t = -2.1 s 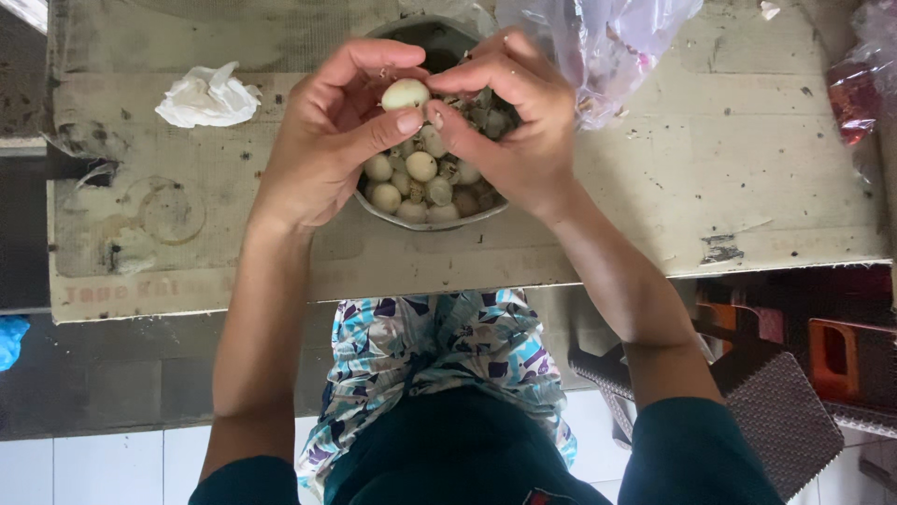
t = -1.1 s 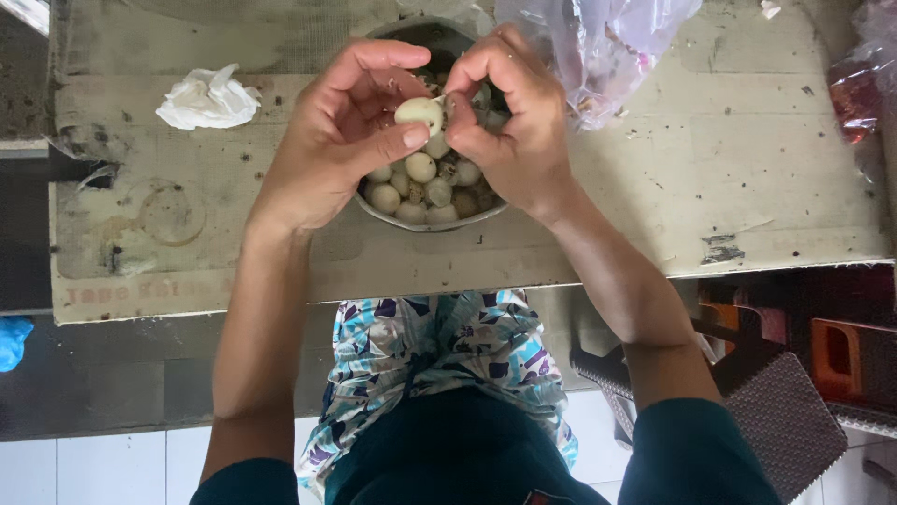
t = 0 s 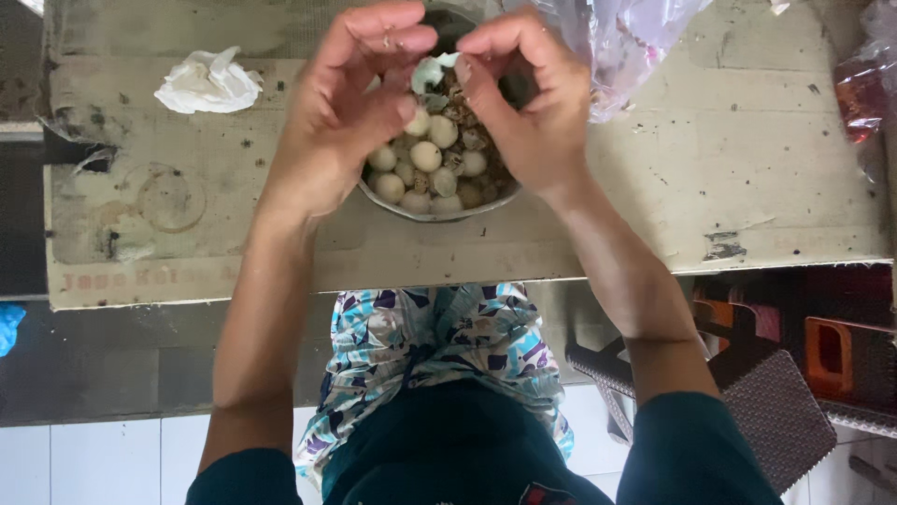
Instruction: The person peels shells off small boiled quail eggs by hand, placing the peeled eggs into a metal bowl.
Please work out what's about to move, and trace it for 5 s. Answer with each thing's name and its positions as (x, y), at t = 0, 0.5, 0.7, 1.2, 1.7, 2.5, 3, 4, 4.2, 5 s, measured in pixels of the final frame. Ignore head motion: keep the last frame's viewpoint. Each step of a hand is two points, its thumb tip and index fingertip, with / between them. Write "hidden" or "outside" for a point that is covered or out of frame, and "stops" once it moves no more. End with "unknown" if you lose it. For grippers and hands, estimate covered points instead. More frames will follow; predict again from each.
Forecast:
small quail egg: hidden hidden hidden hidden hidden hidden (467, 115) (435, 80) (440, 92) (432, 86)
left hand: (418, 107)/(408, 20) (451, 101)/(463, 75) (474, 85)/(493, 62) (440, 44)/(462, 30) (439, 34)/(453, 21) (444, 58)/(455, 45) (419, 24)/(449, 15) (434, 102)/(436, 64) (440, 113)/(442, 76) (415, 75)/(445, 62)
right hand: (465, 55)/(466, 51) (487, 178)/(484, 183) (476, 162)/(485, 183) (488, 169)/(492, 165) (479, 173)/(476, 157) (489, 193)/(505, 199) (466, 118)/(456, 110) (451, 92)/(457, 91) (454, 98)/(465, 105) (472, 89)/(483, 71)

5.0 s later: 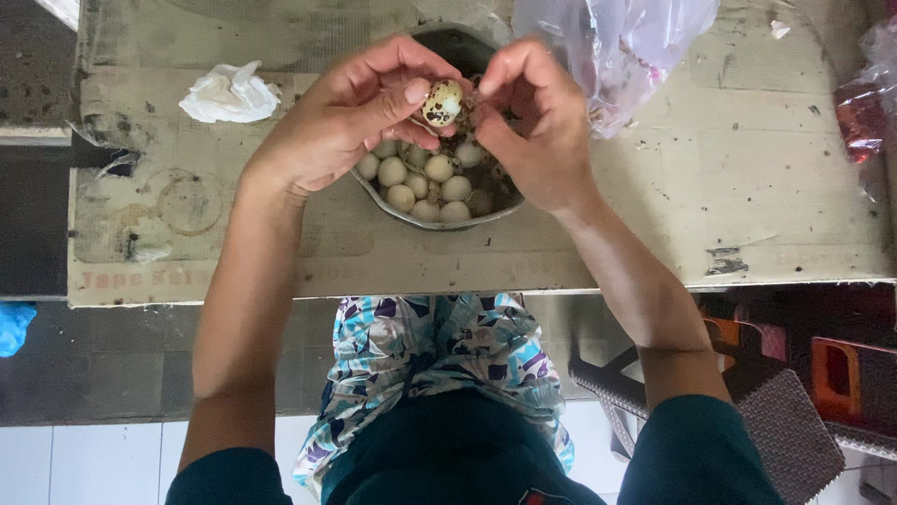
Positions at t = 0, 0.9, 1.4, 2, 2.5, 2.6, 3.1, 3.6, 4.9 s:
left hand: (427, 92)/(456, 81) (448, 109)/(477, 98) (443, 104)/(448, 96) (436, 100)/(437, 78) (434, 99)/(438, 72) (437, 106)/(442, 82) (434, 98)/(446, 71) (441, 103)/(448, 90) (442, 92)/(458, 72)
right hand: (480, 106)/(491, 90) (488, 105)/(472, 101) (461, 109)/(458, 96) (467, 111)/(460, 90) (457, 109)/(458, 89) (462, 113)/(463, 99) (458, 119)/(473, 77) (480, 98)/(484, 102) (453, 108)/(461, 85)

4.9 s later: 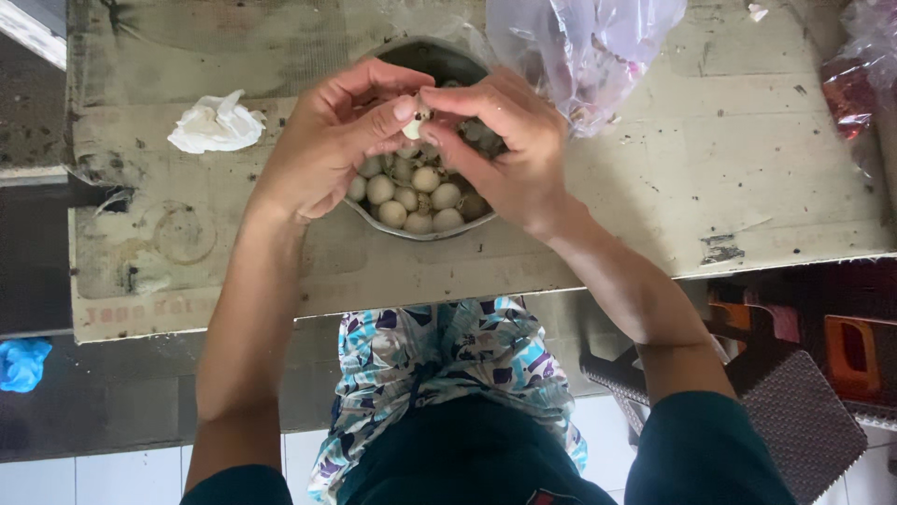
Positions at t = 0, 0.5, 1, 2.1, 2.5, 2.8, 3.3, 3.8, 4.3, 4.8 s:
small quail egg: (415, 119) (423, 138) (422, 121) (415, 128) (412, 132) (412, 112) (398, 174) stops
left hand: (413, 109)/(429, 87) (423, 123)/(426, 111) (407, 114)/(428, 84) (412, 113)/(425, 102) (413, 110)/(408, 114) (429, 135)/(419, 102) (403, 110)/(405, 48) (395, 86)/(409, 62) (401, 96)/(416, 70) (414, 102)/(426, 73)
right hand: (426, 123)/(431, 101) (441, 119)/(439, 119) (463, 93)/(461, 89) (459, 111)/(462, 109) (408, 142)/(421, 111) (436, 113)/(434, 98) (446, 94)/(438, 69) (484, 177)/(481, 166) (482, 180)/(467, 170) (484, 211)/(480, 214)

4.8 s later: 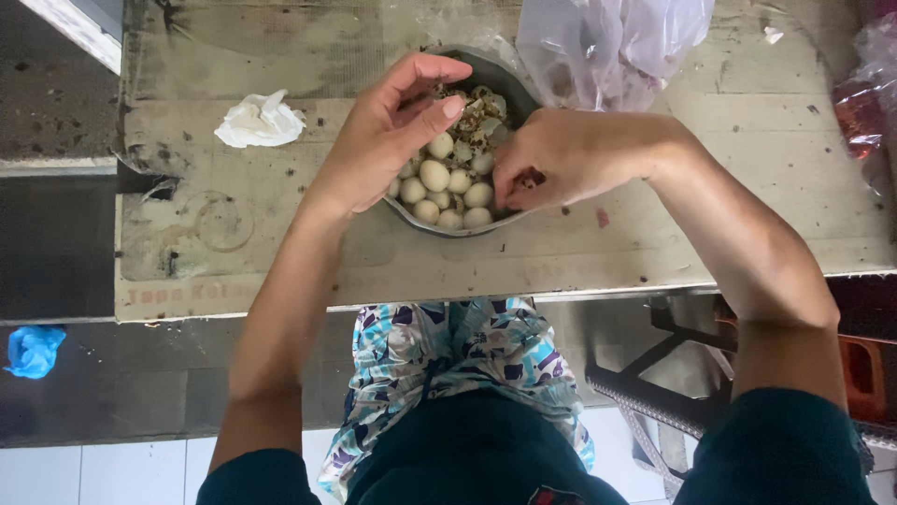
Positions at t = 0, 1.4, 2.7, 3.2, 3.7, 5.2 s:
small quail egg: hidden (456, 97) (460, 101) (465, 116) (457, 107) (454, 125)
left hand: (457, 106)/(468, 80) (465, 115)/(464, 87) (458, 117)/(461, 84) (465, 127)/(467, 102) (444, 103)/(459, 89) (455, 110)/(458, 113)
right hand: (511, 211)/(506, 214) (478, 106)/(481, 109) (471, 112)/(484, 105) (487, 121)/(491, 125) (502, 106)/(493, 85) (471, 122)/(473, 120)

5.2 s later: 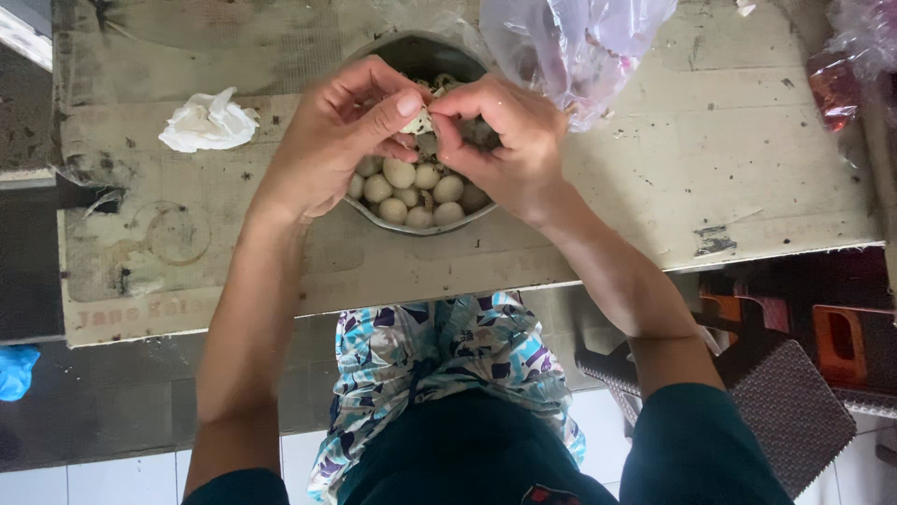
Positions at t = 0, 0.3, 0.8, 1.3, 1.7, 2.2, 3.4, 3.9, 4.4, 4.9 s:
small quail egg: (415, 118) (425, 127) (419, 109) (414, 101) (421, 113) (408, 126) (415, 123) (419, 135) (432, 129) (430, 111)
left hand: (414, 102)/(419, 105) (430, 115)/(430, 122) (411, 106)/(429, 82) (416, 115)/(411, 79) (421, 125)/(419, 94) (404, 97)/(407, 110) (412, 100)/(419, 100) (422, 114)/(405, 118) (430, 128)/(422, 111) (414, 117)/(422, 85)
right hand: (434, 113)/(435, 112) (450, 123)/(453, 123) (464, 108)/(471, 103) (441, 106)/(436, 86) (449, 109)/(449, 105) (422, 128)/(424, 107) (458, 107)/(440, 111) (438, 106)/(439, 119) (455, 117)/(461, 114) (462, 96)/(454, 92)

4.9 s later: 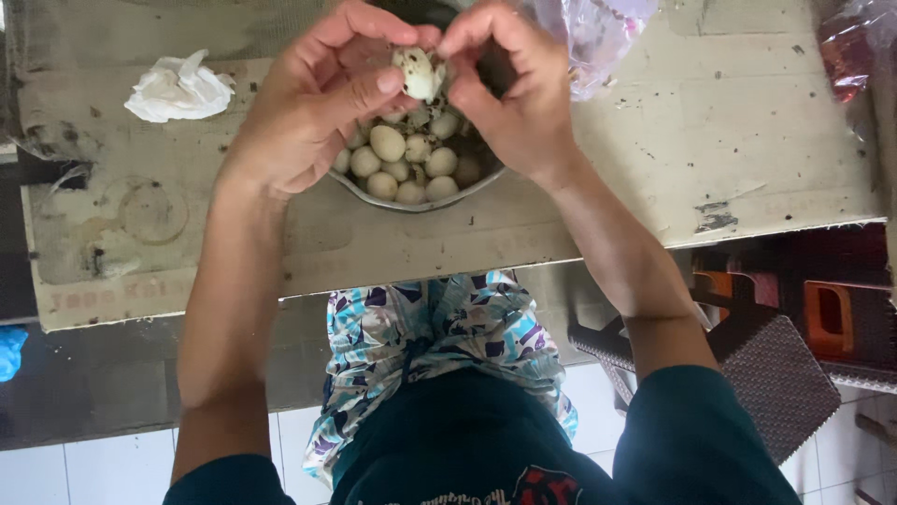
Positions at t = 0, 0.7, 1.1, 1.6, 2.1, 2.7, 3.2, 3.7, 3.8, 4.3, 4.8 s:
small quail egg: (419, 74) (405, 89) (408, 93) (415, 78) (400, 75) (425, 97) (405, 62) (406, 74) (411, 79) (398, 78) (394, 88)
left hand: (401, 81)/(409, 44) (402, 63)/(406, 55) (407, 72)/(408, 62) (405, 77)/(414, 39) (396, 65)/(398, 41) (421, 93)/(413, 74) (393, 64)/(395, 32) (399, 74)/(399, 44) (407, 80)/(404, 52) (382, 53)/(405, 34) (390, 59)/(400, 54)
right hand: (454, 59)/(446, 53) (423, 74)/(422, 74) (430, 78)/(437, 86) (458, 59)/(450, 58) (419, 76)/(416, 62) (444, 81)/(446, 77) (415, 77)/(423, 46) (428, 69)/(421, 56) (429, 73)/(426, 61) (437, 53)/(458, 84) (409, 82)/(418, 63)

